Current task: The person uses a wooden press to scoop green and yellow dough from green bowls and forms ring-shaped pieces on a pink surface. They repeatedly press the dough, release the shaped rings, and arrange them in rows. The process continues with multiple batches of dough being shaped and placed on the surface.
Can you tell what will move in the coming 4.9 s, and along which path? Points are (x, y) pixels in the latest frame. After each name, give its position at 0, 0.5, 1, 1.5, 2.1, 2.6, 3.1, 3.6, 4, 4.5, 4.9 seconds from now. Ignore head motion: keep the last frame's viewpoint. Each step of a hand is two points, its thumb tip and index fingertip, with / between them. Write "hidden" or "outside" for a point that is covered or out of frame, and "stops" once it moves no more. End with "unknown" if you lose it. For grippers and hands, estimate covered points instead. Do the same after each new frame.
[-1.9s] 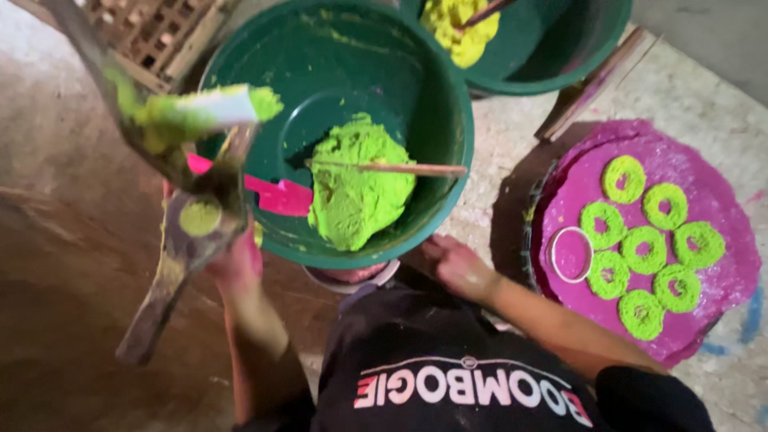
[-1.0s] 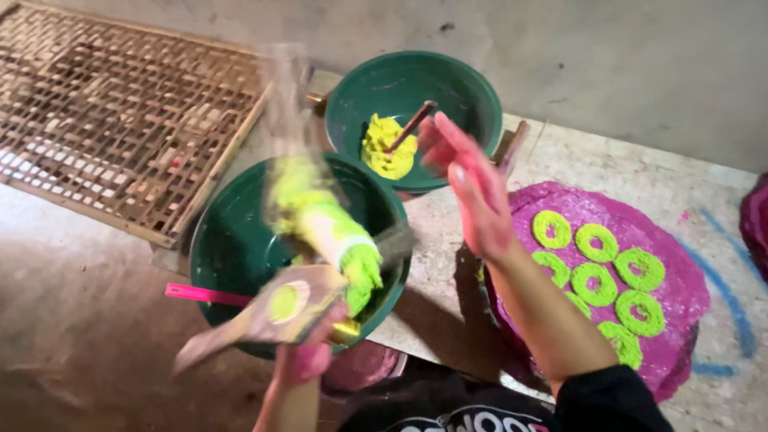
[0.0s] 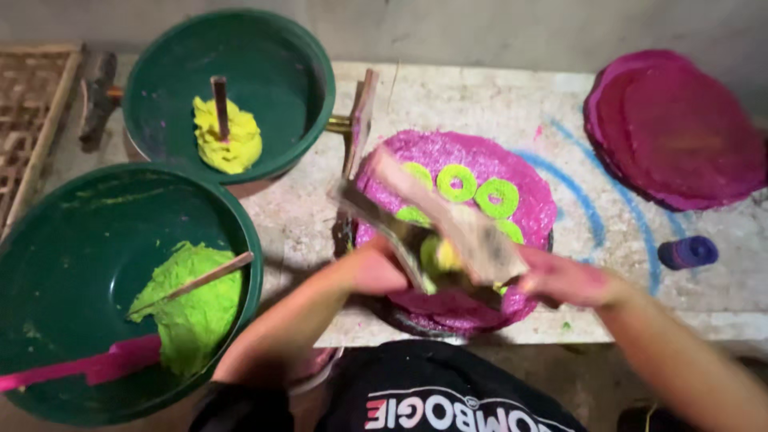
green-stained wooden dough press: (444, 242) (452, 247) (437, 247) (420, 240) (552, 220) (566, 123) (534, 123) stops
pink-stained wooden dough press: (358, 124) (358, 124) (358, 124) (358, 124) (358, 124) (358, 124) (358, 124) (379, 79) (226, 120) (222, 378) (187, 348)
white ring mold: (397, 259) (397, 259) (397, 259) (397, 259) (401, 261) (328, 279) (324, 297) (328, 280) stops
left hand: (444, 285)/(459, 246) (335, 181)/(367, 170) (333, 185)/(353, 187) (314, 168)/(340, 177) (413, 287)/(380, 220) (353, 294)/(302, 261) (346, 309)/(298, 276) (322, 327)/(327, 297) (270, 216)/(224, 143) (238, 394)/(264, 361) (165, 356)/(189, 333)
right hand: (512, 283)/(477, 247) (501, 242)/(481, 282) (473, 250)/(479, 283) (452, 252)/(459, 280) (606, 258)/(541, 261) (557, 157)/(590, 153) (444, 107)/(452, 83) (369, 85)/(395, 31) (344, 159)/(328, 78) (271, 390)/(283, 335) (279, 343)/(299, 309)

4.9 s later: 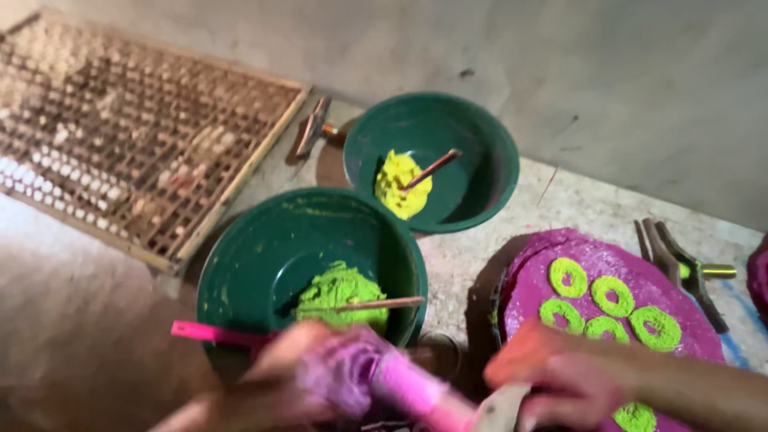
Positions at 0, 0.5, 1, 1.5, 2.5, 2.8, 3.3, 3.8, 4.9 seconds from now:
pink-stained wooden dough press: (396, 382) (236, 139) (333, 123) (351, 105) (432, 165) (394, 170) (400, 177) (447, 224) (389, 163)
flat pink-stained wooden stick: (431, 169) (431, 169) (425, 184) (435, 164) (517, 182) (540, 226) (476, 226) (535, 234) (438, 192)
left hand: (355, 377)/(374, 363) (283, 174)/(296, 168) (352, 160)/(345, 151) (371, 147)/(365, 143) (436, 217)/(424, 175) (409, 213)/(390, 176) (405, 202)/(392, 170) (414, 229)/(412, 191) (391, 191)/(366, 149)
right hand: (517, 422)/(527, 393) (416, 138)/(394, 117) (454, 192)/(452, 187) (422, 169)/(419, 170) (494, 203)/(481, 195) (520, 237)/(504, 213) (476, 253)/(469, 224) (486, 255)/(474, 244) (458, 220)/(447, 182)

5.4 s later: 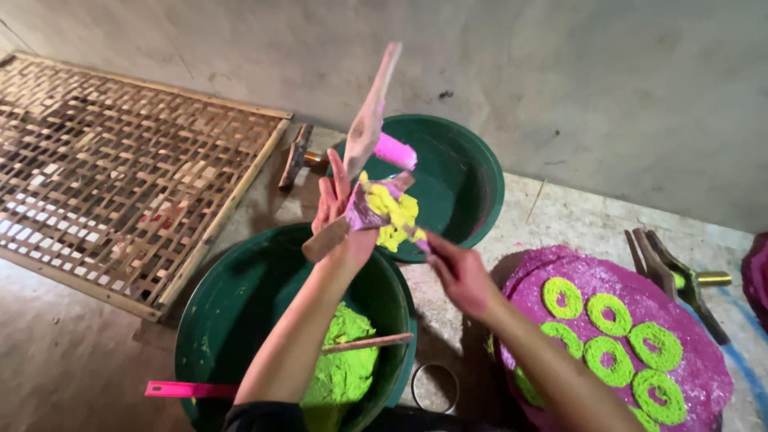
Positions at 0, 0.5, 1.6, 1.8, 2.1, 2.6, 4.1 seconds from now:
pink-stained wooden dough press: (366, 186) (386, 199) (683, 408) (669, 416) (632, 399) (615, 391) (613, 292)
flat pink-stained wooden stick: (420, 240) hidden (404, 247) stops
left hand: (386, 201)/(352, 169) (388, 245)/(398, 222) outside/(712, 371) (582, 359)/(648, 305) (530, 312)/(556, 321) (532, 310)/(559, 325) (551, 222)/(566, 234)
right hand: (430, 254)/(423, 226) (471, 196)/(467, 156) outside outside (676, 412)/outside (653, 414)/outside (652, 319)/(648, 352)

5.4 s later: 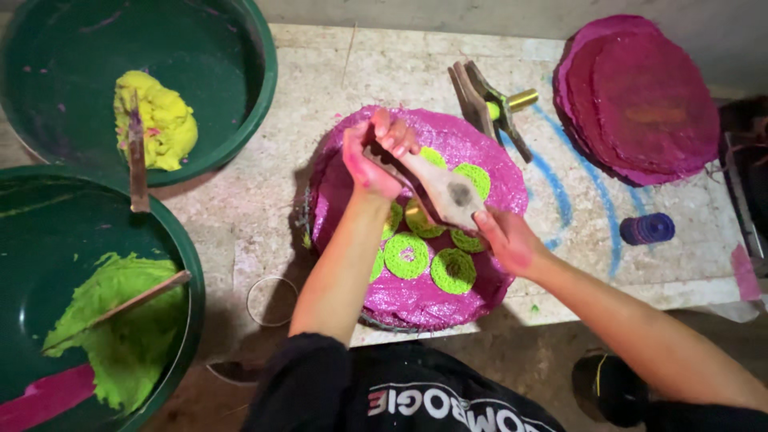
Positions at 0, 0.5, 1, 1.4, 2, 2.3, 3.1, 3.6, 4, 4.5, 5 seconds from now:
pink-stained wooden dough press: (442, 194) (433, 215) (451, 173) (442, 140) (467, 152) (489, 156) (517, 156) (601, 222) (593, 233) (559, 229) (515, 238)
left hand: (363, 124)/(378, 136) (351, 153)/(366, 165) (347, 97)/(385, 111) (364, 75)/(384, 92) (390, 85)/(408, 101) (414, 91)/(430, 110) (461, 164)/(464, 165) (464, 200)/(477, 189) (560, 267)/(583, 220) (602, 325)/(633, 283) (358, 345)/(364, 344)
right hand: (482, 213)/(476, 227) (474, 229)/(478, 255) (498, 189)/(486, 218) (479, 156)/(480, 161) (506, 167)/(498, 178) (521, 175)/(529, 181) (551, 187)/(544, 201) (608, 260)/(563, 261) (595, 267)/(564, 294) (552, 270)/(538, 318) (502, 298)/(499, 337)

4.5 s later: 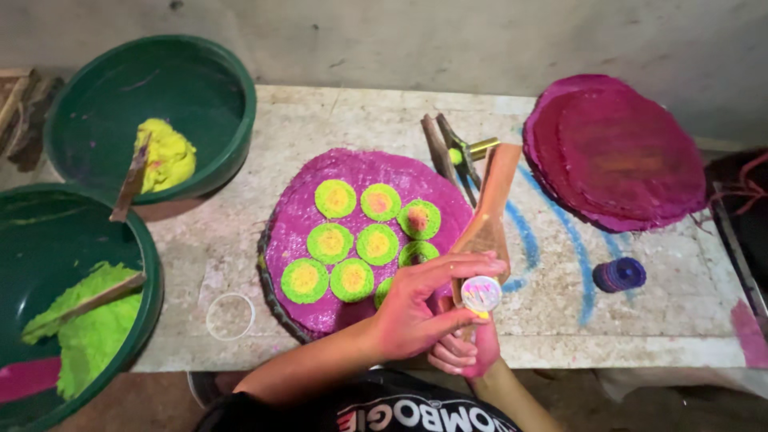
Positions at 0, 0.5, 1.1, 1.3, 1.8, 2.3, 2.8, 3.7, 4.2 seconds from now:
pink-stained wooden dough press: (484, 246) (418, 242) (146, 324) outside outside (101, 292) (73, 274) outside outside
left hand: (476, 314)/(493, 270) (257, 326)/(257, 322) outside outside outside (116, 337)/(152, 313) (127, 314)/(133, 286) (9, 240)/(24, 234) (14, 116)/(15, 119)
right hand: (483, 288)/(462, 331) (409, 299)/(405, 338) (183, 352)/(204, 346) outside/(93, 423) outside/(133, 417) (130, 198)/(95, 191) (84, 273)/(37, 262) (257, 167)/(253, 162) (118, 166)/(121, 162)

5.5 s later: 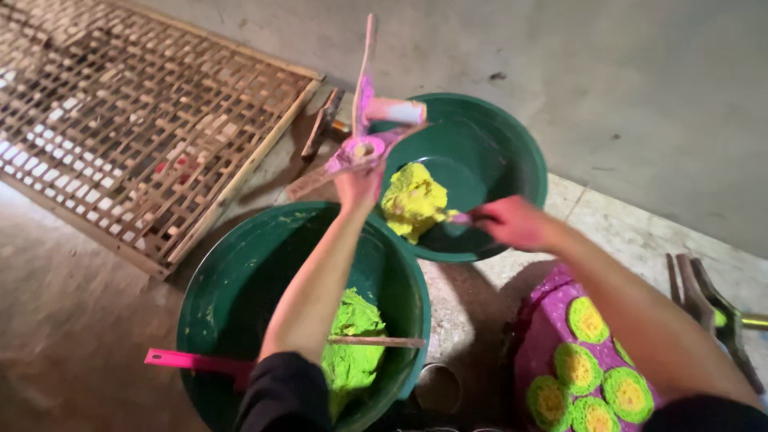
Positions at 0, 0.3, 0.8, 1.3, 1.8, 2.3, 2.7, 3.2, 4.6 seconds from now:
pink-stained wooden dough press: (362, 140) (447, 227) (487, 332) (488, 326) (534, 380) (530, 385) (507, 373) (513, 365) (520, 337)
flat pink-stained wooden stick: (466, 217) (628, 298) outside outside outside outside outside outside (434, 289)
left hand: (387, 157)/(371, 144) (459, 255)/(457, 209) (512, 369)/(511, 319) (513, 363)/(509, 322) (539, 407)/(547, 354) (531, 404)/(532, 346) (530, 393)/(517, 328) (517, 367)/(512, 320) (499, 392)/(514, 354)
right hand: (478, 225)/(460, 219) (594, 269)/(565, 260) outside/(659, 431) outside outside outside outside outside (675, 334)/(625, 236)

